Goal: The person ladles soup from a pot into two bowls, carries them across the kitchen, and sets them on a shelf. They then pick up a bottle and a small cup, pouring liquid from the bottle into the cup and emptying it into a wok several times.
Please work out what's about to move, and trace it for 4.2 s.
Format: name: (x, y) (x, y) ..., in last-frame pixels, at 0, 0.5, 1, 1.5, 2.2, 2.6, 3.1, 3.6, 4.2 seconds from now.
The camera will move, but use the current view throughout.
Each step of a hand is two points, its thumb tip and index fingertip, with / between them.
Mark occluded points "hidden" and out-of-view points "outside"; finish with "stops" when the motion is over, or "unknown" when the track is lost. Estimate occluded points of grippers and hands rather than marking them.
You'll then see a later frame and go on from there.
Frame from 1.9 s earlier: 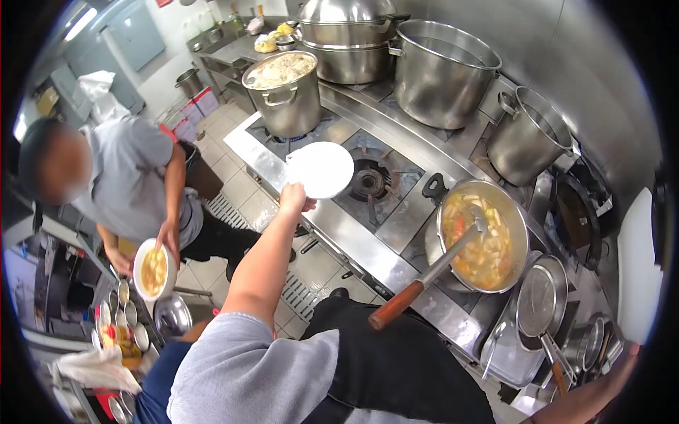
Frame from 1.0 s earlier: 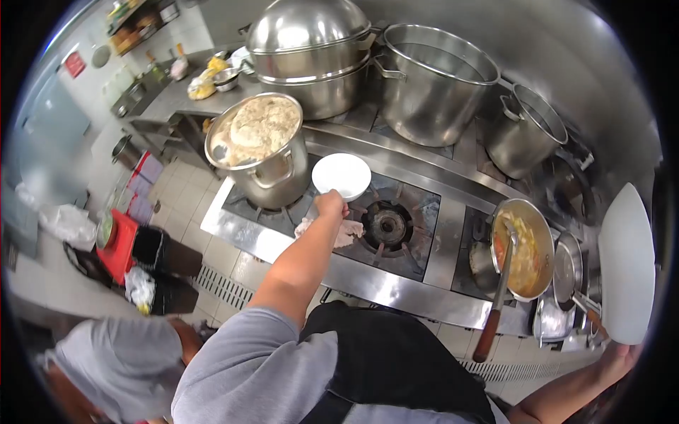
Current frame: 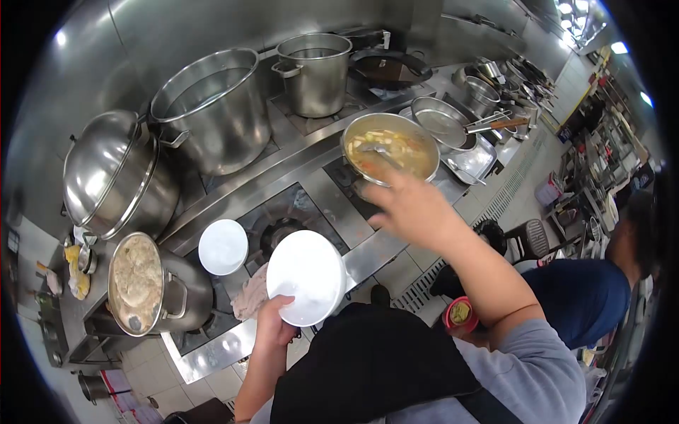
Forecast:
round white soup bowl: (307, 278) (310, 276) (318, 270) (317, 257) (328, 178) (373, 131) (385, 127) (364, 129) (332, 153)
steel ladle with wooden handle: (398, 167) (436, 146) (446, 153) (461, 144) (474, 119) (483, 96) (481, 100) (481, 70) (459, 140)
left hand: (289, 294)/(295, 275) (294, 292)/(295, 274) (304, 286)/(303, 268) (298, 269)/(295, 255) (303, 177)/(293, 176) (356, 119)/(347, 127) (367, 112)/(360, 123) (340, 126)/(343, 131) (304, 155)/(305, 158)
right hand: (377, 223)/(376, 190) (455, 152)/(455, 150) (466, 159)/(467, 152) (485, 154)/(490, 145) (505, 132)/(510, 128) (526, 111)/(530, 109) (514, 117)/(514, 106) (528, 89)/(524, 74) (479, 147)/(483, 138)

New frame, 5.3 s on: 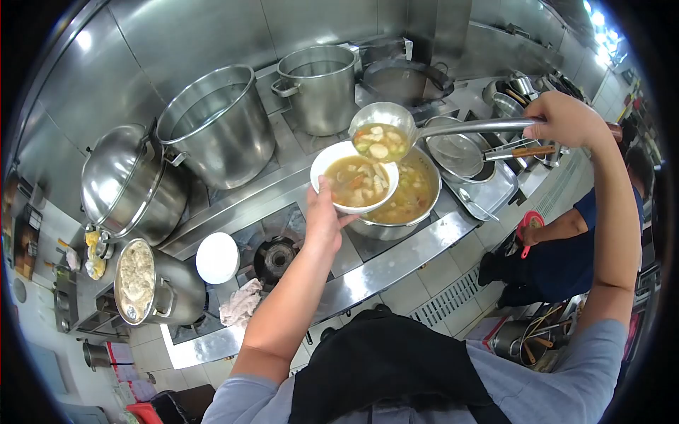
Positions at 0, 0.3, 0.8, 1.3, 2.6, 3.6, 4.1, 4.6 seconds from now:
round white soup bowl: (217, 258) (217, 258) (217, 258) (217, 258) (217, 258) (222, 248) (256, 209) (319, 167)
round white soup bowl: (354, 178) (365, 177) (311, 213) (264, 291) (277, 315) stops
steel ladle with wooden handle: (472, 126) (470, 126) (473, 121) (451, 157) (444, 169) (454, 183) (462, 173) (482, 133)
left hand: (321, 175)/(329, 177) (331, 170)/(340, 173) (270, 216)/(288, 214) (232, 296)/(241, 293) (228, 317)/(231, 315) (222, 266)/(219, 259) (226, 216)/(236, 211) (289, 160)/(289, 163)
right hand: (535, 135)/(536, 123) (528, 142)/(522, 119) (536, 139)/(534, 122) (499, 162)/(499, 151) (476, 176)/(469, 159) (485, 191)/(491, 180) (495, 181)/(502, 172) (535, 146)/(544, 140)

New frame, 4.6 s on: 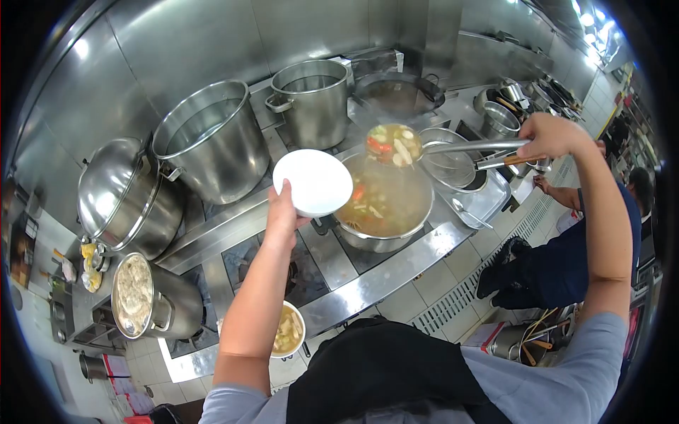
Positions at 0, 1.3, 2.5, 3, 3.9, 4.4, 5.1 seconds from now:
round white soup bowl: (313, 182) (348, 173) (341, 189) (363, 182) (241, 311) (208, 383) (218, 421)
steel ladle with wooden handle: (472, 145) (484, 112) (470, 126) (459, 113) (432, 198) (432, 205) (432, 205)
left hand: (284, 176)/(284, 179) (314, 173)/(330, 174) (305, 190)/(316, 192) (325, 185)/(337, 187) (207, 332)/(224, 311) (192, 398)/(202, 377) outside/(216, 412)
right hand: (524, 155)/(534, 149) (533, 133)/(537, 120) (526, 130)/(528, 123) (518, 127)/(516, 111) (440, 199)/(450, 192) (317, 326)/(315, 324) (298, 330)/(293, 327)

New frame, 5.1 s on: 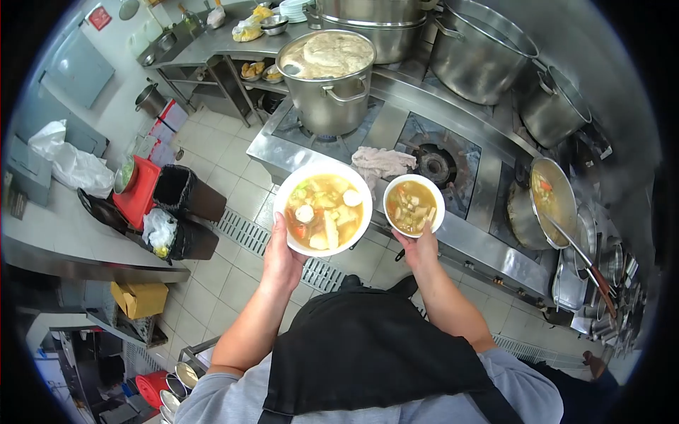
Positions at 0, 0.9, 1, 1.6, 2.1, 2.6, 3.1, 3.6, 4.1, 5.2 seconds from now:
round white soup bowl: (323, 208) (249, 277) (232, 288) (144, 320) (115, 345) (124, 385) outside outside outside outside
round white soup bowl: (414, 206) (345, 212) (315, 213) (161, 243) (115, 292) (108, 344) (118, 392) outside outside outside
left hand: (275, 210)/(299, 203) (231, 297)/(240, 280) (219, 307)/(228, 289) (153, 342)/(159, 332) (128, 366)/(131, 359) (139, 400)/(142, 396) outside outside outside outside
right hand: (428, 217)/(419, 213) (374, 187)/(358, 193) (341, 182)/(327, 192) (163, 215)/(167, 229) (109, 274)/(118, 283) (100, 332)/(109, 339) (110, 384)/(119, 388) outside outside outside

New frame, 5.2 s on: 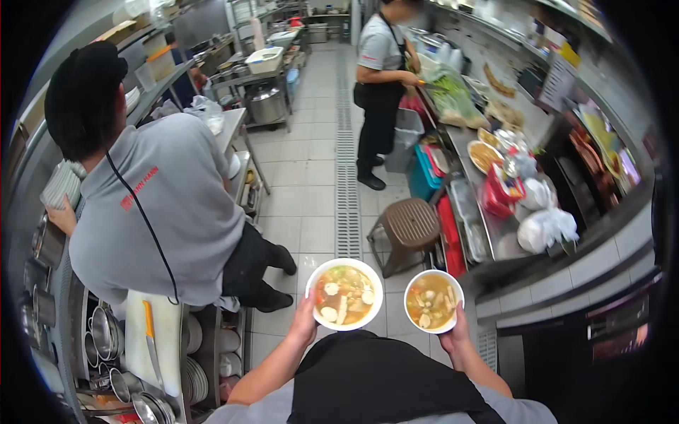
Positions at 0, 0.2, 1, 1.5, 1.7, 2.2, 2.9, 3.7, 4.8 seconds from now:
round white soup bowl: (344, 294) (347, 254) (340, 141) (317, 144) (300, 143) (234, 142) (199, 164) (184, 161) hidden
round white soup bowl: (434, 301) (427, 271) (400, 156) (370, 140) (356, 138) (314, 113) (261, 94) (228, 108) (236, 129)
left hand: (309, 286)/(321, 282) (313, 246)/(325, 246) (316, 146)/(322, 148) (293, 152)/(300, 158) (277, 154)/(284, 158) (219, 153)/(224, 159) (190, 170)/(195, 182) (249, 149)/(254, 152) (227, 156)/(228, 159)
right hand: (461, 297)/(443, 292) (454, 265)/(436, 262) (415, 143)/(403, 150) (384, 128)/(372, 136) (369, 124)/(358, 133) (322, 99)/(315, 110) (269, 81)/(265, 91) (226, 101)/(227, 108) (231, 123)/(233, 130)

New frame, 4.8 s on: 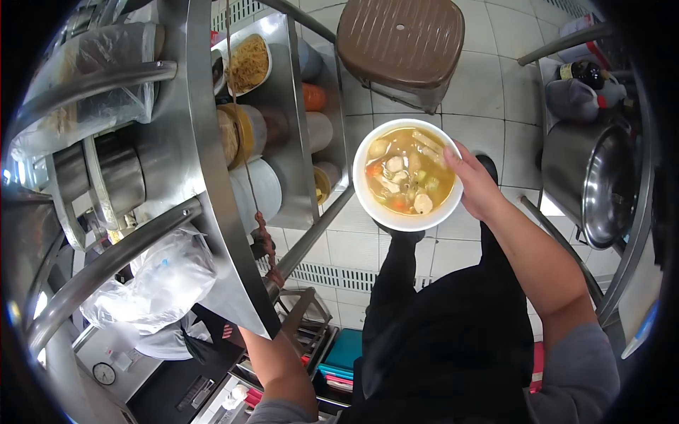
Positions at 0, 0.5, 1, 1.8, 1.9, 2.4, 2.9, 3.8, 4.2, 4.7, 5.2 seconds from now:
round white soup bowl: (407, 175) (424, 130) (457, 63) (362, 21) (352, 26) hidden hidden hidden hidden hidden hidden
round white plate: hidden (305, 334) (411, 127) (361, 27) (352, 25) (373, 32) (391, 27) (392, 22) (392, 22) (396, 31) (391, 25)
square white dish of noodles: (244, 65) (244, 65) (244, 65) (244, 65) (244, 65) (244, 65) (244, 65) (289, 43) (382, 11) (393, 25) (389, 19)
left hand: (227, 236)/(238, 225) (294, 342)/(295, 338) (350, 131)/(343, 133) (322, 38)/(324, 46) (316, 43)/(319, 49) (350, 44)/(342, 46) (366, 35)/(356, 40) (293, 70)/(288, 69) (372, 45)/(374, 40) (361, 57)/(357, 56) (367, 42)/(366, 40)
right hand: (446, 144)/(432, 140) (461, 98)/(446, 99) (481, 27)/(461, 39) outside/(376, 1) outside (377, 6)/(388, 12) (399, 6)/(407, 10) outside outside/(414, 6) (417, 8)/(414, 11) (415, 11)/(410, 12)

